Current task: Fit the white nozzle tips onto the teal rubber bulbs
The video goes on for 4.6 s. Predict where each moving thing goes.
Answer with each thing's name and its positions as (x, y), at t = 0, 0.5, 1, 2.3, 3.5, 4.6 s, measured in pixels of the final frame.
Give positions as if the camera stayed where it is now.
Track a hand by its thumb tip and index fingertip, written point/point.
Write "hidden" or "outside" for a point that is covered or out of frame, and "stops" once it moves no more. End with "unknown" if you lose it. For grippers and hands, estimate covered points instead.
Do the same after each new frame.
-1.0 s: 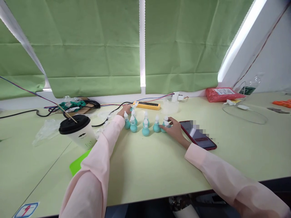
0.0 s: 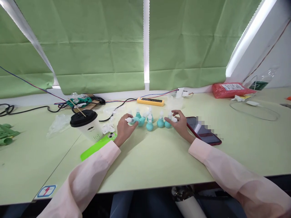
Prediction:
teal rubber bulb: (135, 121) (138, 128) (138, 129) stops
left hand: (136, 122)/(133, 119) (141, 127)/(136, 125) (143, 125)/(143, 118) (141, 124)/(138, 124) (143, 123)/(134, 115) (143, 127)/(134, 120)
right hand: (166, 119)/(172, 112) (168, 116)/(170, 116) (170, 115)/(172, 118) (167, 119)/(171, 119) (166, 120)/(171, 119) (149, 148)/(144, 141)

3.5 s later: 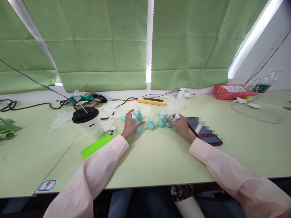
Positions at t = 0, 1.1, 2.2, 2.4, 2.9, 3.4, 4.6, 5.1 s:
teal rubber bulb: (135, 120) (134, 121) (135, 123) (135, 123) (132, 123) (147, 147) (144, 138) (142, 143)
white nozzle tip: hidden (134, 115) (133, 116) (133, 116) (132, 116) (156, 143) (153, 135) (150, 134)
right hand: (167, 119)/(172, 118) (150, 146)/(145, 138) (151, 144)/(146, 136) (151, 144)/(146, 136) (152, 143)/(148, 136) (155, 137)/(161, 143) (155, 132)/(160, 139) (154, 138)/(153, 135)

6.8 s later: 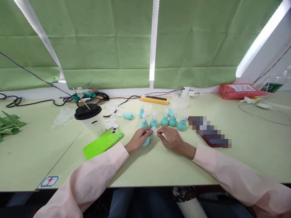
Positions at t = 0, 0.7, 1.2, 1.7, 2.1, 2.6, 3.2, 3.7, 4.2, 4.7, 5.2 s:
teal rubber bulb: (147, 140) (147, 136) (151, 140) (153, 145) (155, 150) (131, 120) (129, 124) stops
teal rubber bulb: (128, 116) (128, 116) (128, 116) (128, 116) (128, 116) (128, 116) (128, 116) (128, 110) (160, 131) (162, 142) (164, 145)
white nozzle tip: (155, 130) (152, 129) (158, 137) (162, 137) (164, 138) (162, 134) (161, 134) (160, 133) hidden hidden hidden
white nozzle tip: (121, 114) (121, 114) (121, 114) (121, 114) (121, 114) hidden hidden hidden hidden hidden (154, 151)
left hand: (154, 131)/(154, 136) (152, 134)/(152, 132) (157, 142)/(154, 141) (157, 147)/(157, 149) (160, 150)/(160, 152) (137, 118)/(135, 118) (123, 111)/(128, 107) (124, 114)/(126, 110) (153, 136)/(153, 129) (151, 145)/(151, 142) (155, 154)/(150, 156)
right hand: (160, 135)/(158, 136) (158, 137)/(157, 138) (158, 141)/(158, 135) (158, 139)/(166, 146) (161, 132)/(168, 140) (159, 135)/(163, 135) (158, 135)/(162, 134) (158, 135)/(161, 130) (161, 140)/(168, 125) (155, 145)/(159, 144) (158, 155)/(162, 154)

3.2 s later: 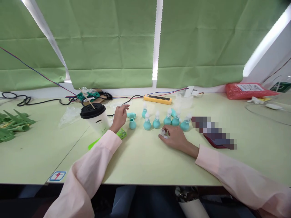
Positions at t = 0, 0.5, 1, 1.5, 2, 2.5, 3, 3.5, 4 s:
teal rubber bulb: (131, 115) (131, 110) (163, 131) (165, 141) (167, 144) (171, 138) (170, 136) (165, 142) (165, 138)
white nozzle tip: hidden hidden hidden hidden (157, 150) (159, 140) (158, 134) (156, 139) (146, 131)
left hand: (126, 111)/(131, 107) (127, 113)/(129, 110) (156, 135)/(156, 128) (154, 144)/(154, 142) (157, 153)/(153, 155) (161, 149)/(151, 144) (159, 149)/(151, 135) (156, 133)/(151, 143) (149, 124)/(146, 133)
right hand: (161, 135)/(164, 134) (161, 134)/(164, 129) (164, 140)/(171, 125) (157, 144)/(161, 143) (161, 154)/(165, 153) (163, 139)/(167, 144) (162, 133)/(164, 140) (157, 141)/(161, 146) (162, 137)/(161, 139)

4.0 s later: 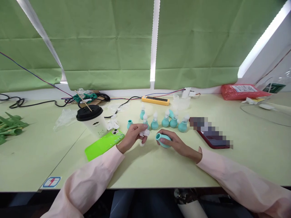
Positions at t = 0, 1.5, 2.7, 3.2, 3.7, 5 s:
teal rubber bulb: (164, 140) (136, 128) stops
white nozzle tip: (145, 133) (151, 142) (157, 134) (157, 134) (162, 131) (163, 137)
left hand: (147, 126)/(144, 135) (153, 128)/(154, 134) (154, 136)/(156, 135) (152, 136)/(153, 136) (153, 139)/(154, 142) (135, 129)/(133, 126)
right hand: (160, 140)/(159, 141) (155, 151)/(153, 138) (160, 136)/(160, 140) (159, 139)/(159, 141) (162, 132)/(165, 135) (162, 136)/(160, 133)

